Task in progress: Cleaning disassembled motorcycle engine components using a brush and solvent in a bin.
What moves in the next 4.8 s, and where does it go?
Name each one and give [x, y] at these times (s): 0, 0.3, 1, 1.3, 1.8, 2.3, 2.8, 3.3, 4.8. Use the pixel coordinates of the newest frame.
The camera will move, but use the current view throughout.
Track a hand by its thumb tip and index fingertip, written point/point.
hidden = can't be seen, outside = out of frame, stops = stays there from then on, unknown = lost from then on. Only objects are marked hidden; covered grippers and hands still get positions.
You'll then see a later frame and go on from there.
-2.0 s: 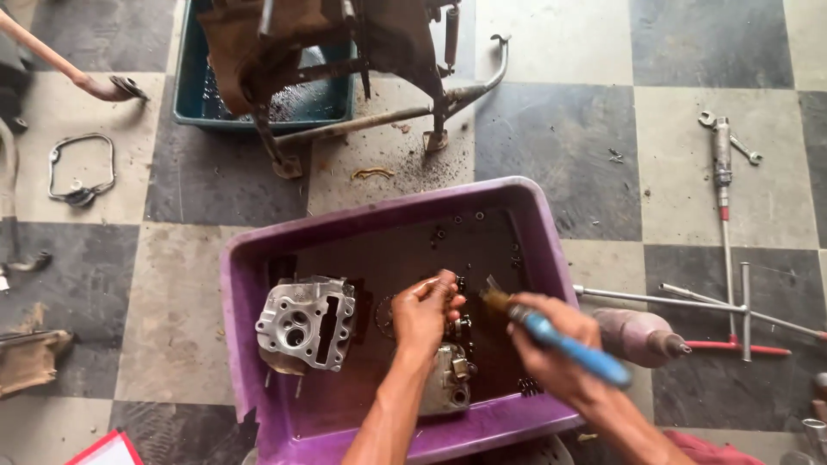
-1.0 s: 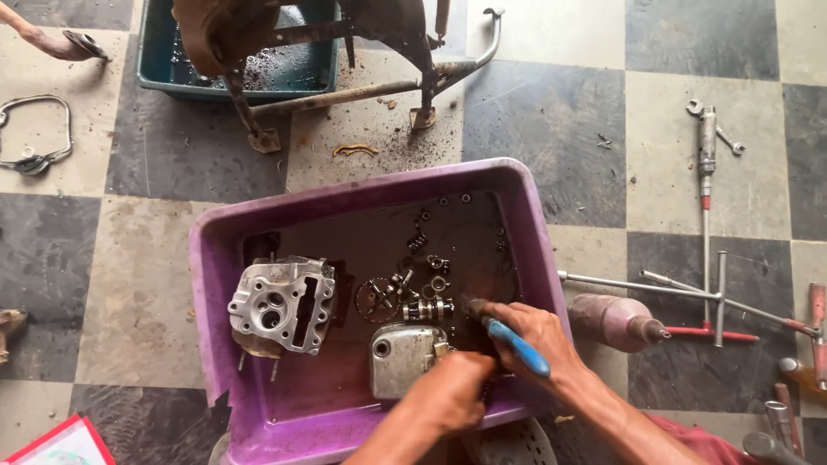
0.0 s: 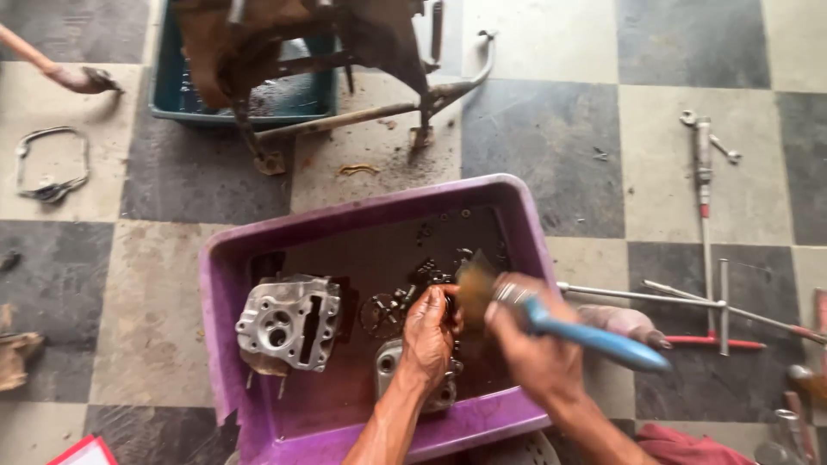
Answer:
blue-handled paintbrush: [543, 318] [541, 326] [602, 300] [543, 337] [510, 378] [506, 327] [495, 335] [486, 362] [498, 238]
coiled valve spring: [451, 305] [443, 300] [458, 287] [454, 298] hidden hidden hidden hidden hidden
left hand: [437, 292]/[456, 294] [426, 285]/[437, 282] [441, 289]/[453, 278] [441, 287]/[461, 285] [416, 277]/[411, 261] [434, 292]/[432, 274] [435, 300]/[430, 280] [441, 283]/[422, 263] [441, 299]/[435, 271]
right hand: [495, 308]/[499, 287] [491, 328]/[496, 304] [530, 278]/[541, 244] [498, 315]/[501, 299] [502, 376]/[497, 342] [492, 317]/[494, 288] [488, 339]/[481, 314] [484, 352]/[469, 326] [485, 244]/[484, 217]

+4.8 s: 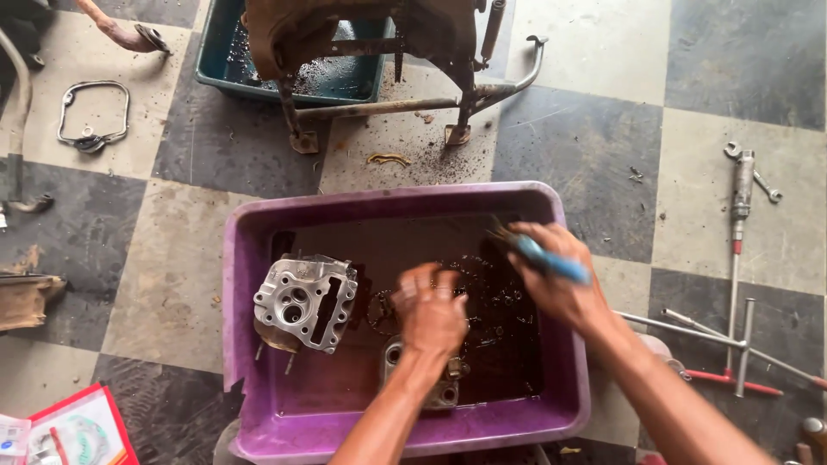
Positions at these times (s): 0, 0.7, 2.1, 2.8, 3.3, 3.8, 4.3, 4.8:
blue-handled paintbrush: [532, 251] [476, 259] stops
steel camshaft with bearings: [454, 331] [454, 331] [521, 303] [531, 304] [530, 298] [544, 293] [536, 299] [549, 299]
round toothed cam sprocket: [384, 311] hidden [416, 299] [433, 300] [473, 330] [487, 332] [471, 324] [475, 329]
left hand: [458, 302]/[455, 273] [430, 303]/[393, 284] [416, 291]/[405, 280] [439, 293]/[427, 293] [478, 329]/[471, 303] [496, 316]/[489, 310] [491, 313]/[473, 309] [479, 328]/[476, 292]
right hand: [514, 253]/[517, 225] [480, 333]/[471, 271] [503, 326]/[513, 313] [502, 325]/[514, 313] [494, 321]/[506, 301] [509, 299]/[518, 294] [502, 299]/[508, 301] [520, 286]/[523, 287]

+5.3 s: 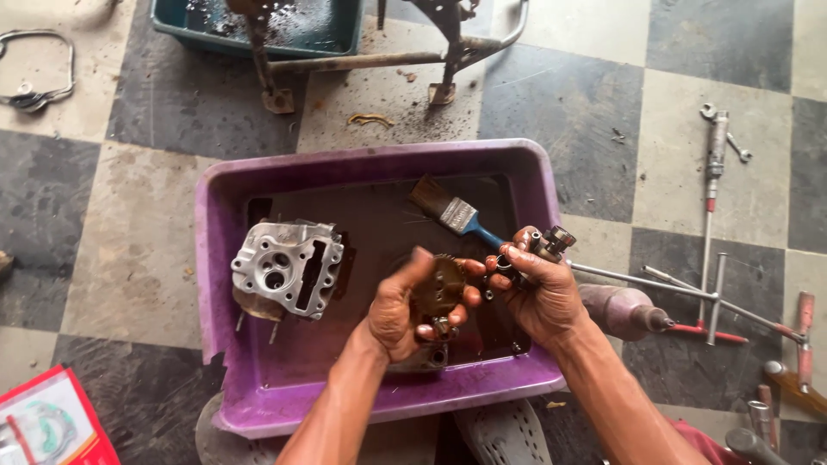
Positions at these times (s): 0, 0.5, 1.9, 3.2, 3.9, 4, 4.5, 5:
steel camshaft with bearings: [549, 248] [532, 256] [531, 260] [573, 267] [450, 315] [443, 319] [457, 314] [472, 299]
round toothed cam sprocket: [439, 285] [466, 301] [479, 298] [412, 287] [421, 297] [417, 297] [422, 292] [435, 284]
coiled valve spring: hidden hidden hidden hidden hidden hidden [473, 285] [482, 267]
left hand: [415, 241]/[476, 267] [488, 323]/[468, 269] [486, 287]/[479, 271] [410, 242]/[433, 270] [413, 252]/[472, 255] [412, 254]/[475, 255] [420, 247]/[469, 264] [420, 239]/[476, 251]
right hand: [512, 250]/[523, 245] [495, 268]/[511, 257] [491, 258]/[512, 255] [518, 279]/[546, 256] [447, 350]/[436, 286] [440, 356]/[420, 284] [690, 378]/[664, 369] [631, 295]/[593, 298]

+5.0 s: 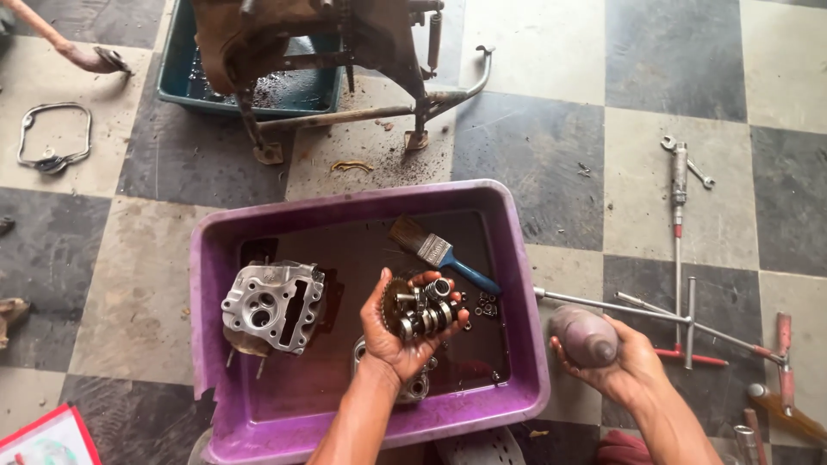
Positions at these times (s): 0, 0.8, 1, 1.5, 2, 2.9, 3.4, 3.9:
pinkish plastic squeeze bottle: [584, 336] [510, 316] [498, 319] [451, 294] [467, 275] [596, 293] [561, 340] [576, 382]
steel camshaft with bearings: [430, 319] [423, 330] [415, 327] [429, 339] [423, 326] [448, 328] [389, 333] [405, 305]
round toothed cam sprocket: [397, 306] [393, 315] [386, 314] [414, 313] [403, 307] [423, 312] [323, 315] [369, 307]
coiled valve spring: [439, 289] [436, 294] [427, 293] [430, 292] [433, 292] [454, 291] [393, 259] [399, 261]
left hand: [383, 266]/[433, 274] [369, 278]/[420, 278] [363, 279]/[408, 285] [402, 279]/[442, 288] [390, 271]/[426, 279] [400, 273]/[452, 274] [256, 259]/[381, 252] [307, 276]/[377, 267]
right hand: [598, 315]/[567, 320] [495, 366]/[516, 287] [492, 358]/[485, 308] [447, 325]/[485, 255] [467, 314]/[533, 209] [588, 310]/[577, 265] [580, 324]/[545, 334] [406, 335]/[421, 229]

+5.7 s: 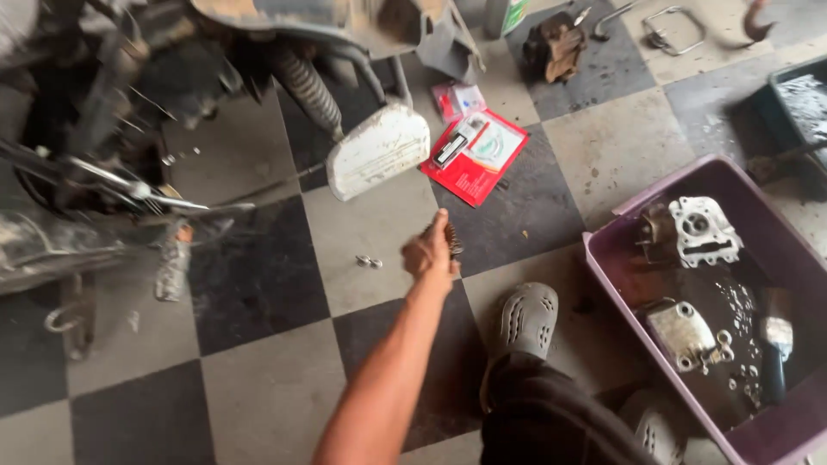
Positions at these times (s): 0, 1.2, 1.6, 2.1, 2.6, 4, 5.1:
steel camshaft with bearings: hidden [365, 237] [364, 235] [387, 228] hidden hidden hidden
round toothed cam sprocket: [451, 242] [381, 250] [372, 261] [387, 258] hidden hidden hidden
handful of small nuts and washers: [746, 377] [746, 377] [746, 377] [746, 377] [746, 377] [740, 393] [685, 462]
left hand: [447, 207]/[448, 236] [356, 248]/[366, 212] [353, 241]/[359, 201] [375, 234]/[378, 200] [749, 374]/[774, 356] [657, 418]/[669, 420] [644, 439]/[642, 440]

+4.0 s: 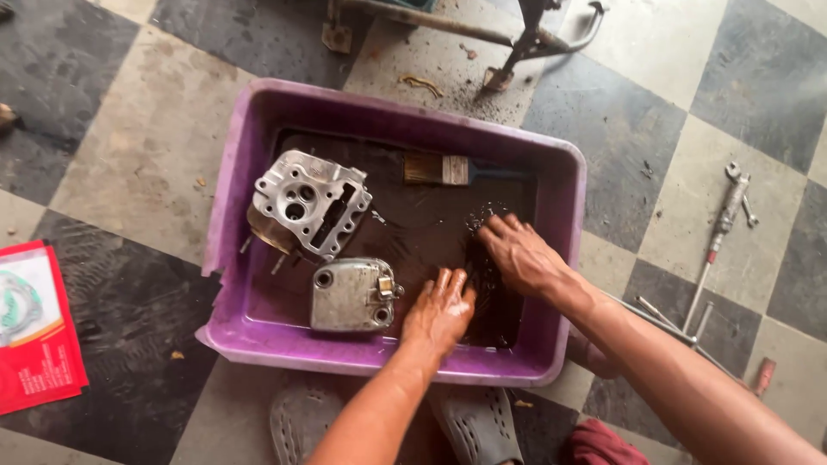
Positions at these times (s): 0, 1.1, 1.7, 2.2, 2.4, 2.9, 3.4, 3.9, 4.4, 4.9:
handful of small nuts and washers: [483, 226] [494, 331] [496, 340] [483, 350] hidden hidden hidden [525, 287] [524, 289] [542, 269]
left hand: [455, 304]/[466, 286] [461, 332]/[462, 330] [473, 344]/[477, 329] [469, 342]/[472, 343] [483, 349]/[486, 359] [453, 290]/[456, 283] [455, 323]/[465, 320] [464, 333]/[463, 332] [495, 278]/[497, 274] [476, 291]/[482, 280]
right hand: [503, 258]/[485, 232] [516, 307]/[513, 267] [520, 359]/[488, 335] [515, 365]/[481, 341] [485, 352]/[464, 349] [462, 391]/[479, 364] [506, 291]/[509, 322] [534, 265]/[513, 268] [572, 258]/[506, 263] [606, 241]/[522, 236]

